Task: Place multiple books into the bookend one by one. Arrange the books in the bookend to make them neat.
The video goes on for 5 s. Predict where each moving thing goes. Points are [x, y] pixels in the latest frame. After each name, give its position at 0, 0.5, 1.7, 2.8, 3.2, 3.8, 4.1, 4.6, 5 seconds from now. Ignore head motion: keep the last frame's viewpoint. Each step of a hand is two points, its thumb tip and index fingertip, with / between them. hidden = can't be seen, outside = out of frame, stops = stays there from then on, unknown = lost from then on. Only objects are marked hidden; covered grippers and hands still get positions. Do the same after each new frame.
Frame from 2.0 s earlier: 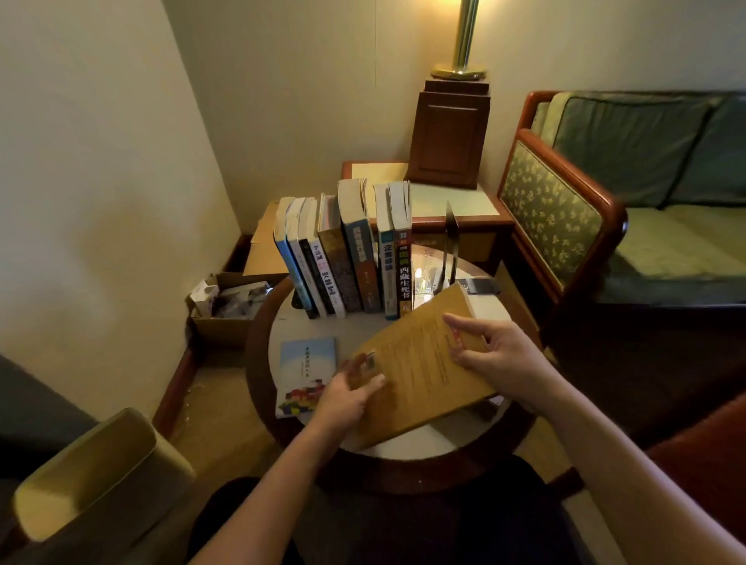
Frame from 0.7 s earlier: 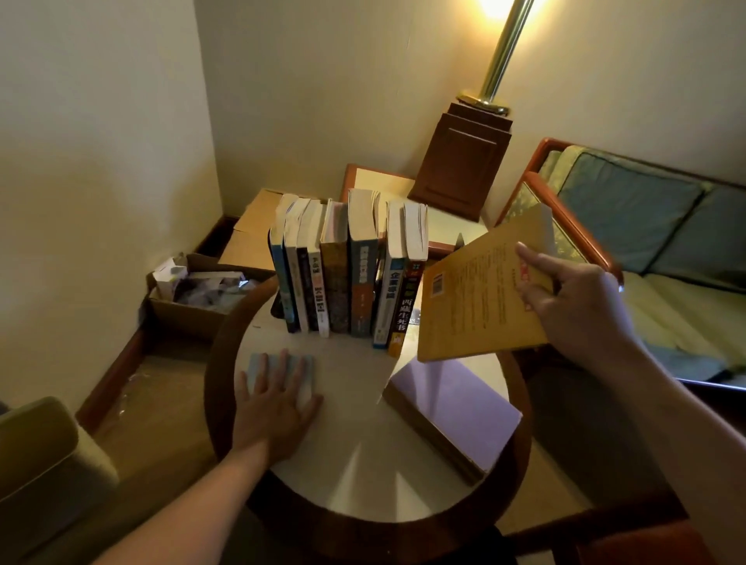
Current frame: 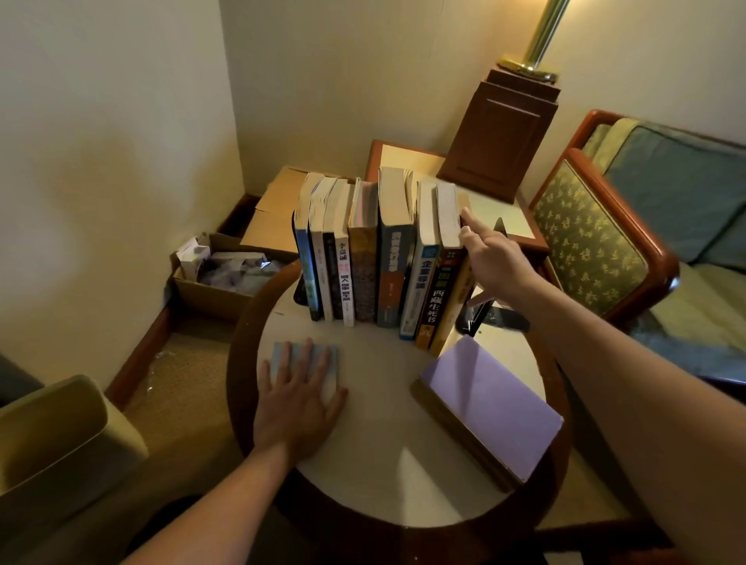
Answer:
thick purple book with blue spine: [490, 410] [490, 410] [476, 402] [481, 400] [520, 416] [441, 414] [432, 417] [438, 432] [432, 435]
left hand: [345, 387]/[330, 342] [346, 388]/[328, 343] [425, 415]/[399, 373] [458, 387]/[465, 371] [512, 388]/[535, 366] [435, 354]/[456, 324] [443, 362]/[409, 319] [436, 369]/[431, 332] [438, 365]/[436, 333]
right hand: [467, 226]/[465, 203] [462, 222]/[460, 208] [482, 413]/[508, 361] [486, 408]/[513, 363] [533, 393]/[571, 346] [450, 420]/[511, 354] [423, 441]/[478, 357] [457, 366]/[489, 316] [453, 359]/[469, 319]

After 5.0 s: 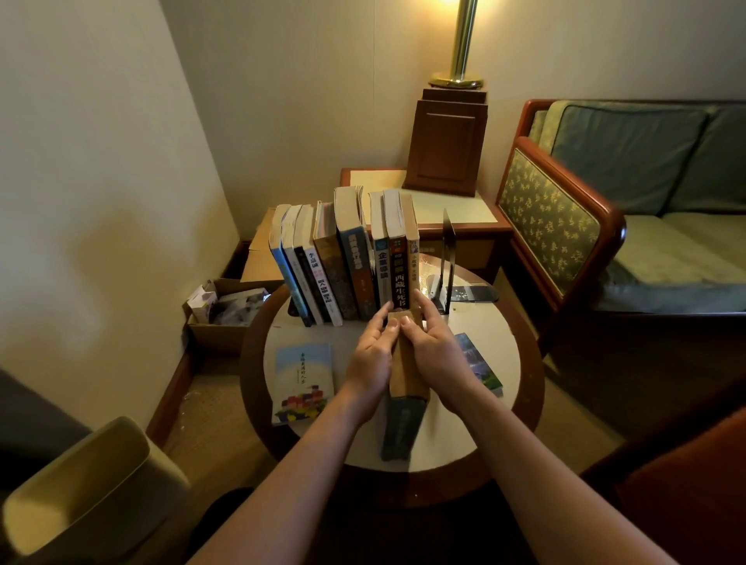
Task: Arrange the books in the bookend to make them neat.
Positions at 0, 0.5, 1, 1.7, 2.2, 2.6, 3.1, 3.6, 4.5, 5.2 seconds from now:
thick purple book with blue spine: [404, 384] [401, 382] [402, 385] [400, 385] [434, 390] [465, 352] [448, 269] [437, 276] [430, 271] [430, 271]
thin light blue booklet: [303, 382] [303, 382] [303, 382] [303, 382] [303, 382] [303, 382] [303, 382] [303, 382] [304, 358] [361, 383]
left hand: [394, 326]/[393, 304] [393, 340]/[382, 314] [395, 341]/[386, 315] [380, 343]/[385, 319] [424, 381]/[423, 354] [392, 376]/[386, 348] [350, 382]/[342, 357] [353, 371]/[345, 348] [353, 368]/[332, 341] [375, 417]/[358, 371]
right hand: [405, 318]/[416, 288] [403, 331]/[420, 303] [409, 316]/[403, 304] [391, 338]/[414, 291] [439, 360]/[430, 334] [478, 331]/[474, 294] [457, 253]/[441, 224] [423, 246]/[427, 216] [419, 287]/[442, 244] [388, 391]/[392, 357]

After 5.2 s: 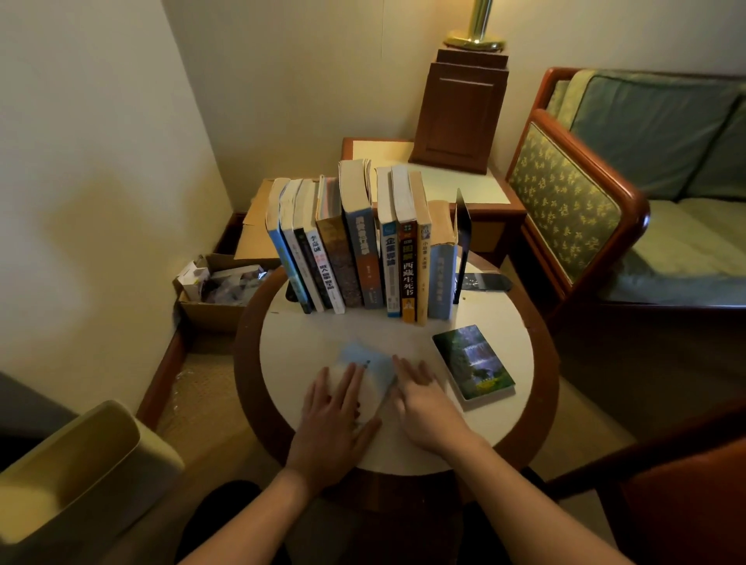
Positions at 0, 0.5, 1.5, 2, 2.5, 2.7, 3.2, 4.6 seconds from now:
thin light blue booklet: [364, 379] [387, 411] [474, 336] [477, 241] [457, 273] [456, 276] [455, 285] [455, 285]
small book with waterfall cover: [473, 363] [473, 363] [473, 363] [473, 363] [473, 363] [473, 363] [463, 360] [485, 263]
left hand: [379, 418]/[361, 366] [395, 457]/[385, 390] [379, 402]/[351, 354] [372, 381]/[336, 345] [371, 380]/[334, 345] [370, 380]/[334, 344] [375, 377]/[345, 338] [376, 377]/[348, 339]
right hand: [393, 389]/[397, 351] [402, 395]/[405, 365] [492, 346]/[495, 299] [486, 256]/[487, 218] [450, 287]/[450, 226] [451, 295]/[459, 234] [438, 349]/[464, 317] [502, 266]/[495, 243]

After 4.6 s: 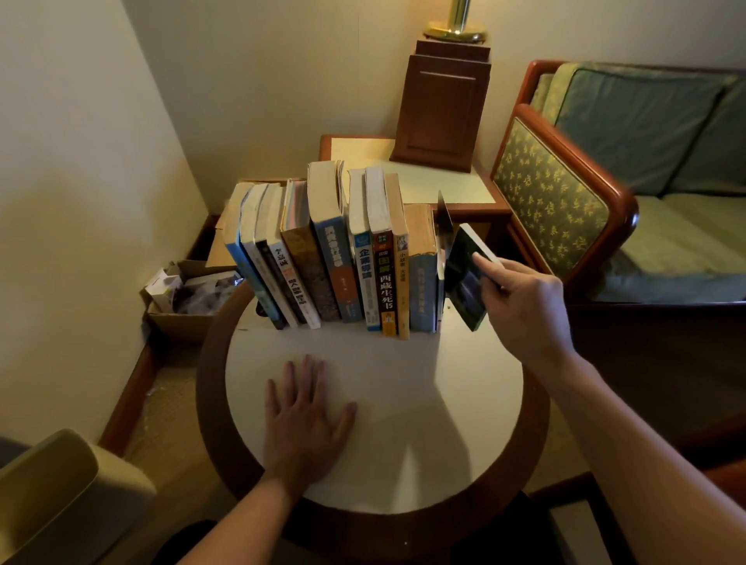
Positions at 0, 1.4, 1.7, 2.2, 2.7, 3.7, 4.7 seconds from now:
small book with waterfall cover: [469, 277] [439, 294] [445, 303] hidden hidden hidden hidden
left hand: [354, 403]/[323, 358] [351, 403]/[319, 360] [345, 408]/[322, 367] [311, 392]/[249, 331] [260, 300]/[206, 282] [271, 228]/[238, 235] [279, 230]/[252, 239]
right hand: [487, 280]/[478, 254] [436, 322]/[442, 263] [455, 335]/[447, 267] [413, 363]/[376, 272] [308, 274]/[265, 217] [230, 211]/[227, 191] [234, 207]/[235, 173]

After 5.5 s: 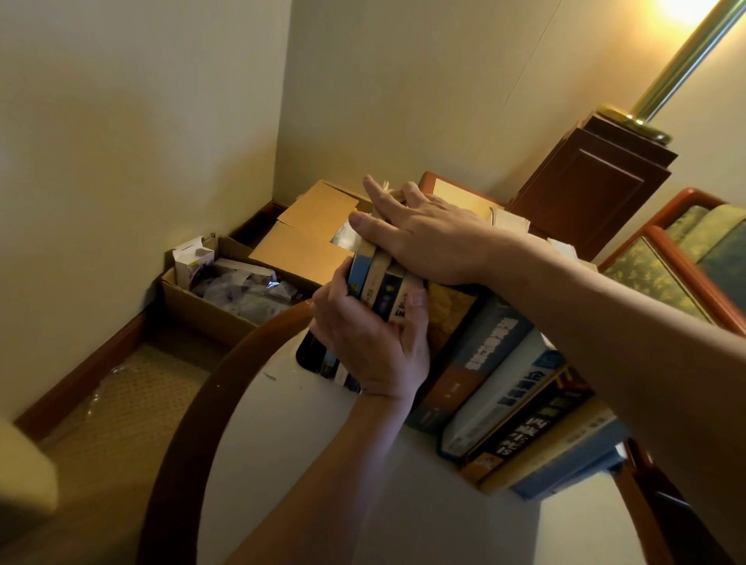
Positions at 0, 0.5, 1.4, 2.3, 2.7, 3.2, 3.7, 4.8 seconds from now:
left hand: [405, 282]/[348, 266] [389, 286]/[343, 264] [445, 303]/[349, 278] [445, 298]/[356, 275] [438, 297]/[354, 274] [441, 297]/[343, 284] [444, 297]/[340, 282] [418, 253]/[325, 199]
right hand: [357, 224]/[353, 190] [349, 217]/[367, 171] [415, 227]/[423, 187] [417, 227]/[425, 193] [420, 228]/[424, 199] [418, 230]/[426, 191] [378, 215]/[388, 169] [575, 278]/[569, 210]

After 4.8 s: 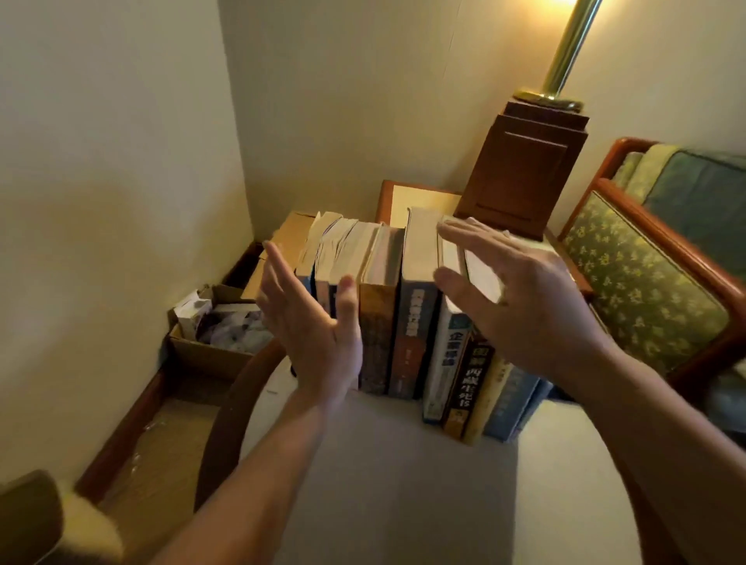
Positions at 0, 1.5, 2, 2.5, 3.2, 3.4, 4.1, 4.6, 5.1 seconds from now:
left hand: [345, 269]/[271, 243] [485, 258]/[494, 231] [488, 259]/[496, 233] [488, 258]/[496, 234] [502, 256]/[494, 242] [528, 261]/[520, 228] [522, 266]/[502, 235] [512, 227]/[481, 207] [450, 259]/[437, 222]
right hand: [439, 266]/[439, 215] [469, 348]/[529, 347] [470, 335]/[524, 336] [468, 334]/[522, 334] [469, 362]/[536, 360] [479, 380]/[547, 375] [483, 388]/[527, 357] [508, 394]/[547, 348] [518, 383]/[530, 354]

